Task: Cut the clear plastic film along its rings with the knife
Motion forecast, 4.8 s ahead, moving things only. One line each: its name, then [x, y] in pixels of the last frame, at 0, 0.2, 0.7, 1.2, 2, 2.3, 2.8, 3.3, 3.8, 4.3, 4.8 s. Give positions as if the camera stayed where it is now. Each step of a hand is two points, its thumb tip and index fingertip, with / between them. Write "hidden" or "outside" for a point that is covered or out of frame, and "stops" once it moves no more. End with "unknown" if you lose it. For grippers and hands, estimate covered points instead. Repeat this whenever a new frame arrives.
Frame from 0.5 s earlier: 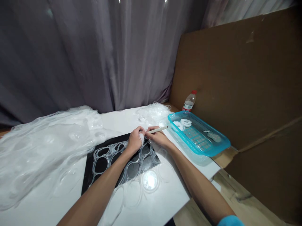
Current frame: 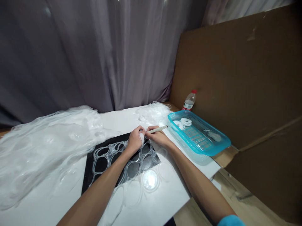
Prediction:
right hand: [145, 133]/[147, 136] [145, 134]/[147, 137] [146, 135]/[146, 138] [145, 134]/[147, 137] [148, 127]/[149, 129] [148, 127]/[148, 129] [146, 128]/[148, 130] stops

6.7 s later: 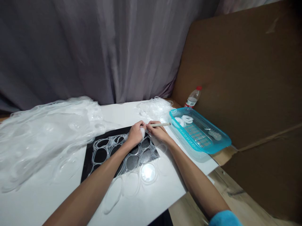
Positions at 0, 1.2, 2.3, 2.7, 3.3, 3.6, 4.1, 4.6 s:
right hand: [146, 125]/[148, 131] [147, 125]/[148, 131] [147, 126]/[148, 131] [147, 126]/[148, 131] [147, 125]/[149, 131] [146, 127]/[150, 132] [147, 123]/[149, 127] [148, 123]/[148, 124]

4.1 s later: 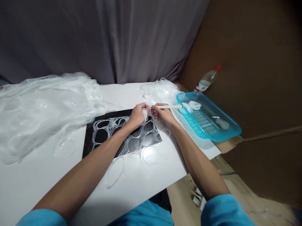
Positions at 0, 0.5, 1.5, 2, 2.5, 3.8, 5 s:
slim white craft knife: [168, 107] [168, 107] [168, 106] [169, 106] [175, 104] [179, 103] [168, 106]
left hand: [152, 108]/[149, 111] [153, 106]/[150, 110] [155, 107]/[150, 110] [152, 104]/[148, 106] [147, 103]/[144, 105] unknown
right hand: [151, 106]/[153, 111] [152, 106]/[152, 108] [152, 106]/[152, 107] [158, 105]/[157, 107] [169, 103]/[166, 106] [162, 99]/[161, 102] [152, 106]/[153, 109]

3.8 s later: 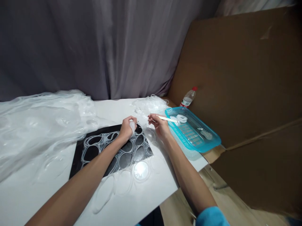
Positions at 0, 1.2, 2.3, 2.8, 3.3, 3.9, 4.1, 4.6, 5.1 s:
slim white craft knife: [166, 119] [157, 121] [159, 121] [169, 118] [172, 116] [160, 121] [161, 121] [158, 122] [157, 122]
right hand: [151, 115]/[150, 117] [143, 121]/[144, 124] [146, 119]/[145, 119] [165, 112]/[165, 116] [160, 112]/[158, 113] [145, 121]/[142, 121] [145, 121]/[142, 122] [143, 125]/[141, 126] [142, 124]/[140, 126]

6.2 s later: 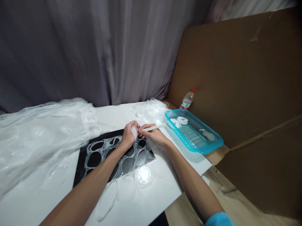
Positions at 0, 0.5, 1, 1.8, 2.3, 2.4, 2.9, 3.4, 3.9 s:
right hand: [139, 131]/[138, 133] [139, 136]/[138, 138] [139, 137]/[139, 138] [138, 138]/[140, 140] [139, 138]/[141, 141] [139, 138]/[141, 141] [139, 138]/[140, 141] [139, 138]/[142, 141] [140, 138]/[143, 141]

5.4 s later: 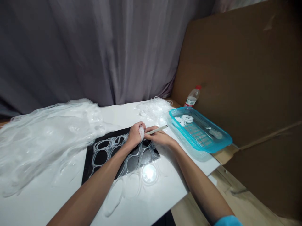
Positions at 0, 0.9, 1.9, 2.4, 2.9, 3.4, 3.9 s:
slim white craft knife: [156, 130] [155, 134] [158, 124] [158, 124] [160, 125] [147, 119] [147, 125]
bunch of white plastic rings: [142, 133] [142, 133] [142, 132] [139, 131] [130, 126] [116, 153] [87, 187]
left hand: [145, 126]/[145, 130] [145, 125]/[145, 130] [146, 124]/[145, 131] [142, 119]/[144, 129] [133, 111]/[136, 123] [125, 130]/[129, 148] [100, 156]/[116, 153]
right hand: [143, 136]/[146, 139] [145, 138]/[146, 142] [146, 128]/[147, 135] [144, 125]/[147, 128] [144, 126]/[147, 128] [138, 121]/[141, 123] [132, 130]/[139, 132]

